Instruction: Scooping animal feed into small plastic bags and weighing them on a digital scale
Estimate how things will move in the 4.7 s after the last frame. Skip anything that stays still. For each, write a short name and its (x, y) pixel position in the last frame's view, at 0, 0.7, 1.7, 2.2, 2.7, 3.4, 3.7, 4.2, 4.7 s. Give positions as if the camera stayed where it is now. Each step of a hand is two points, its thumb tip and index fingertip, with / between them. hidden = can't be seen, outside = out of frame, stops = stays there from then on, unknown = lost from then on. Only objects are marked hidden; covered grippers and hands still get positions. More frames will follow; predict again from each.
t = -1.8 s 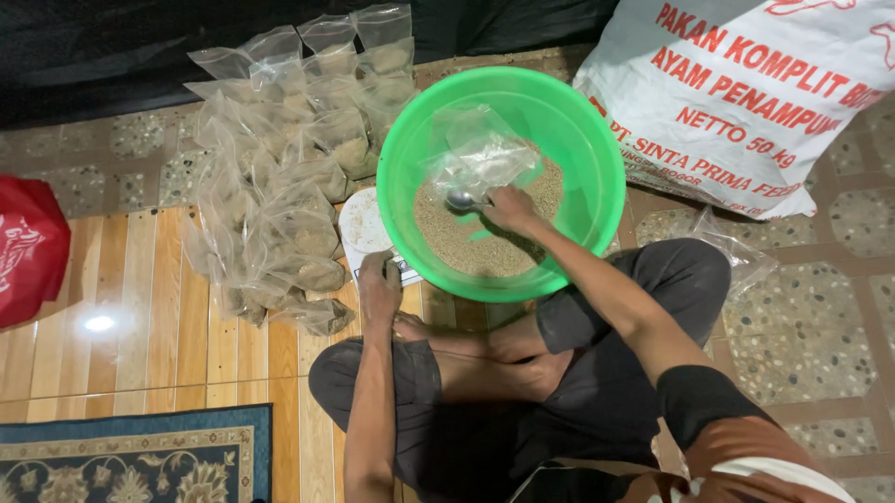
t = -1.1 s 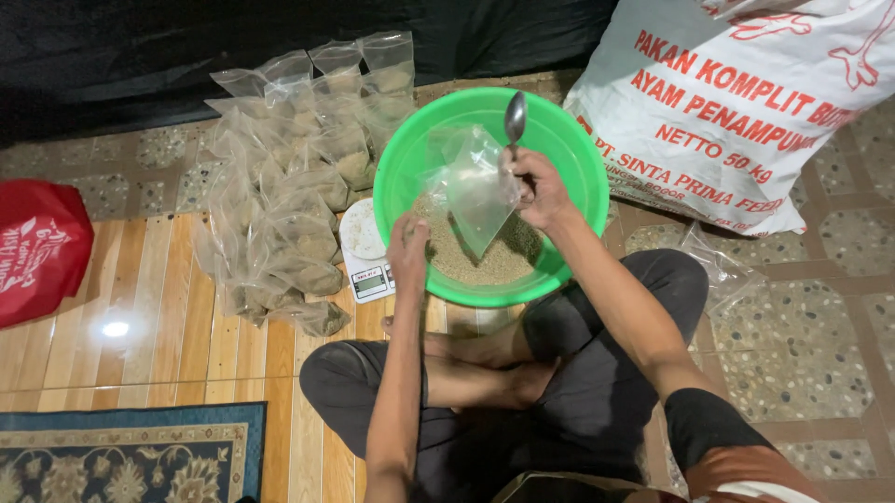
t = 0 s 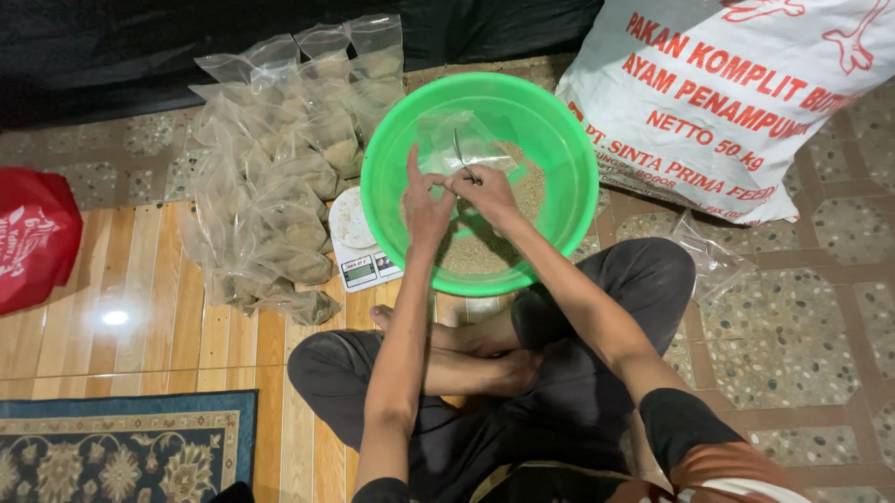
metal spoon: (463, 163) (457, 165) (450, 162) (444, 168) (485, 173) (504, 240) (488, 258) (495, 249) (494, 204)
small clear plastic bag: (450, 203) (449, 201) (455, 201) (445, 198) (428, 198) (425, 215) (427, 216) (425, 217) (436, 214)
left hand: (453, 184)/(415, 147) (427, 190)/(434, 165) (492, 223)/(408, 163) (481, 211)/(441, 169) (439, 207)/(404, 183) (435, 222)/(408, 198) (446, 223)/(409, 201) stops
right hand: (445, 187)/(447, 187) (459, 186)/(452, 182) (460, 184)/(446, 182) (454, 176)/(449, 175) (487, 182)/(481, 174) (520, 252)/(521, 243) (496, 269)/(495, 260) (502, 247)/(511, 254) (504, 213)/(518, 211)

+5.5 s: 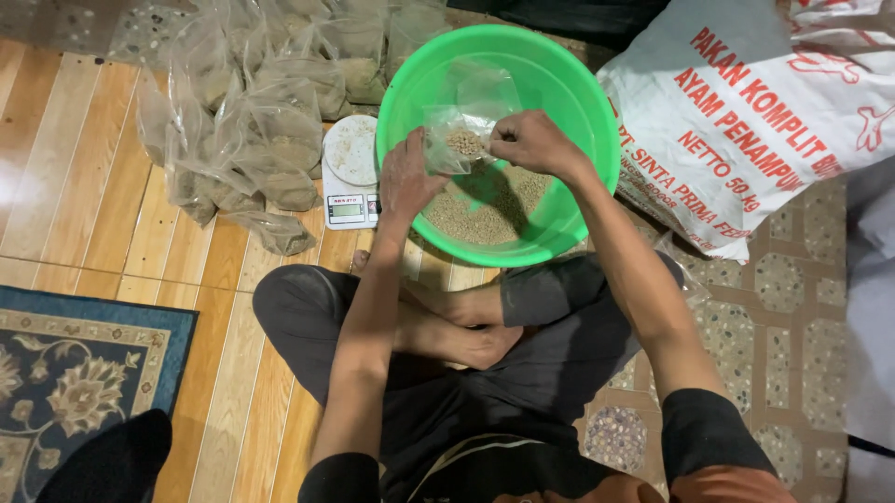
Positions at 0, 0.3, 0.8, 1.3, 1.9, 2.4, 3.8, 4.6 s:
metal spoon: (487, 140) (475, 139) (473, 141) (475, 132) (535, 178) (523, 184) (508, 193) (477, 201)
left hand: (450, 174)/(423, 129) (450, 170)/(423, 130) (450, 169)/(423, 129) (454, 169)/(422, 129) (459, 155)/(423, 125) (456, 156)/(421, 126) (453, 167)/(427, 131) (456, 166)/(424, 129)
right hand: (493, 148)/(504, 155) (480, 146)/(490, 153) (478, 145)/(485, 152) (483, 141)/(482, 137) (544, 183)/(547, 181) (534, 191)/(534, 190) (513, 184)/(512, 192) (480, 188)/(478, 202)

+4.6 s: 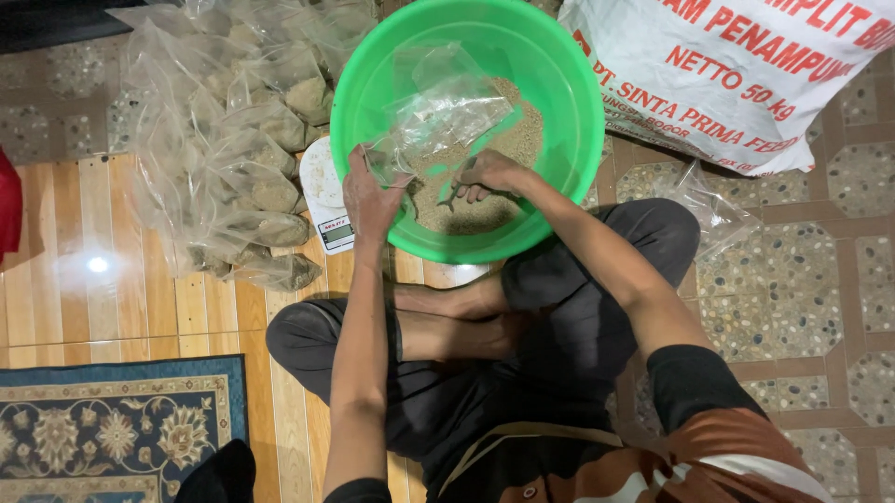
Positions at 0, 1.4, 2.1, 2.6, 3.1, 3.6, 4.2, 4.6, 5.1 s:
metal spoon: (456, 191) (446, 121) (422, 133) (409, 141) (405, 156) (416, 151) (417, 119) (465, 105) (487, 167)
small clear plastic bag: (389, 165) (392, 161) (394, 165) (394, 169) (394, 175) (402, 173) (406, 143) (407, 138) (402, 155)
left hand: (411, 170)/(369, 144) (414, 169)/(371, 145) (412, 170)/(371, 146) (413, 166)/(374, 146) (410, 167)/(371, 139) (415, 173)/(393, 160) (421, 147)/(412, 154) (399, 126)/(398, 137) (394, 147)/(387, 147)
right hand: (454, 178)/(458, 191) (476, 88)/(466, 99) (442, 105)/(433, 115) (416, 134)/(408, 143) (403, 150)/(395, 145) (418, 141)/(408, 142) (417, 123)/(410, 121) (496, 81)/(488, 89) (491, 144)/(490, 164)

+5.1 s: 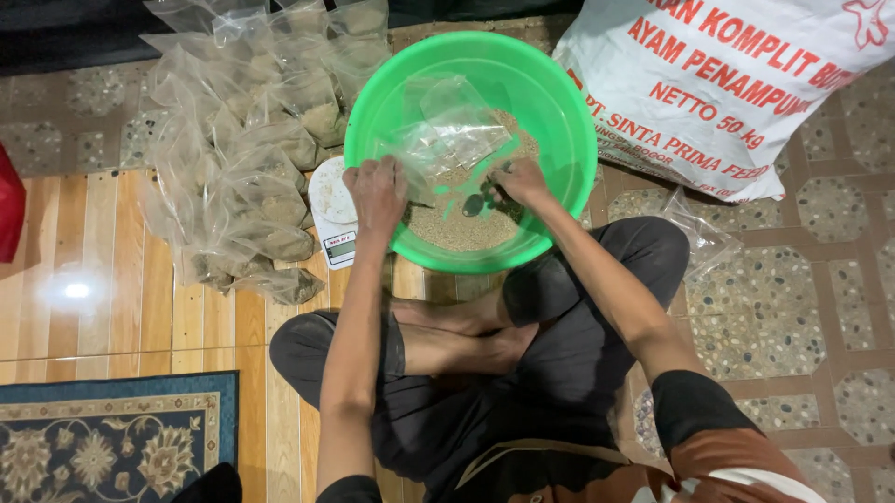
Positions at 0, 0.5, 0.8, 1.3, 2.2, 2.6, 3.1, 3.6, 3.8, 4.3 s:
metal spoon: (489, 190) (453, 195) (443, 195) (454, 192) (456, 146) (452, 148) (447, 149) (514, 190) (514, 194) (509, 204)
small clear plastic bag: (411, 176) (411, 178) (398, 174) (402, 177) (418, 169) (417, 173) (417, 174) (420, 176) (425, 175) (430, 174)
left hand: (404, 168)/(397, 168) (422, 186)/(398, 161) (415, 201)/(363, 150) (395, 207)/(364, 153) (412, 188)/(412, 181) (413, 188)/(413, 183) (410, 186)/(410, 185) (420, 186)/(412, 176) stops
right hand: (494, 169)/(493, 187) (457, 177)/(456, 186) (449, 178)/(452, 183) (467, 171)/(467, 178) (486, 123)/(475, 131) (475, 131)/(466, 137) (465, 140)/(455, 144) (517, 177)/(519, 189) (517, 183)/(523, 197) (508, 190)/(519, 199)

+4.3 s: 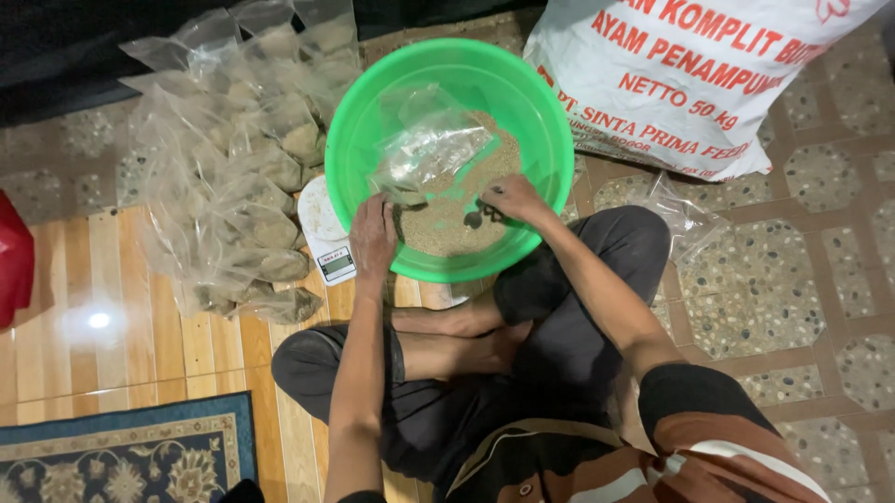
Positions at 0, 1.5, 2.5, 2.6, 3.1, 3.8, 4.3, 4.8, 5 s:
metal spoon: (484, 208) (507, 171) (462, 235) (462, 231) (464, 207) (433, 178) (494, 204) (457, 219) (454, 234)
small clear plastic bag: (400, 189) (400, 199) stops
left hand: (390, 203)/(388, 193) (398, 211)/(395, 204) (395, 217)/(396, 206) (394, 215)/(395, 206) (396, 217)/(396, 210) (399, 219)/(397, 212) (421, 222)/(403, 208) (406, 219)/(399, 209) (400, 219)/(396, 207)
right hand: (481, 194)/(493, 202) (525, 171)/(521, 173) (476, 230)/(474, 234) (472, 227)/(475, 230) (475, 210)/(491, 208) (449, 185)/(450, 181) (501, 212)/(513, 203) (471, 224)/(471, 224) (465, 236)/(467, 239)

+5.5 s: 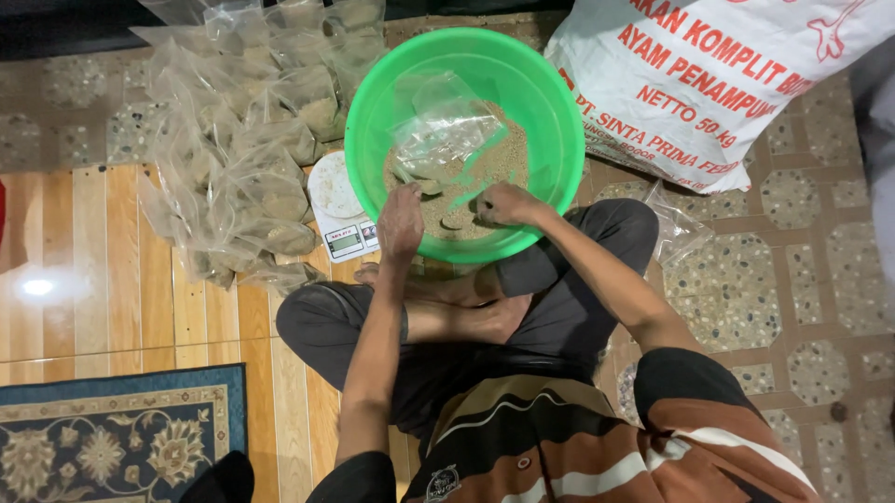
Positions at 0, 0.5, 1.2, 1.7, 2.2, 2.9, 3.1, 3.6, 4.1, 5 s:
metal spoon: (474, 211) (485, 185) (460, 155) (510, 184) (446, 204) (467, 213) (477, 210) (481, 215) (466, 186) (441, 171)
left hand: (421, 193)/(422, 184) (421, 194)/(422, 187) (421, 194)/(420, 187) (421, 192)/(422, 177) (417, 193)/(417, 173) (406, 192)/(394, 169) (404, 194)/(395, 170) (407, 195)/(401, 170) (405, 196)/(398, 167) (348, 197)/(339, 181)
right hand: (480, 208)/(490, 215) (492, 192)/(507, 195) (471, 167)/(476, 161) (516, 191)/(521, 181) (460, 210)/(460, 206) (472, 215)/(483, 219) (481, 210)/(490, 215) (487, 219)/(498, 221) (478, 190)/(482, 198) (440, 177)/(448, 188)

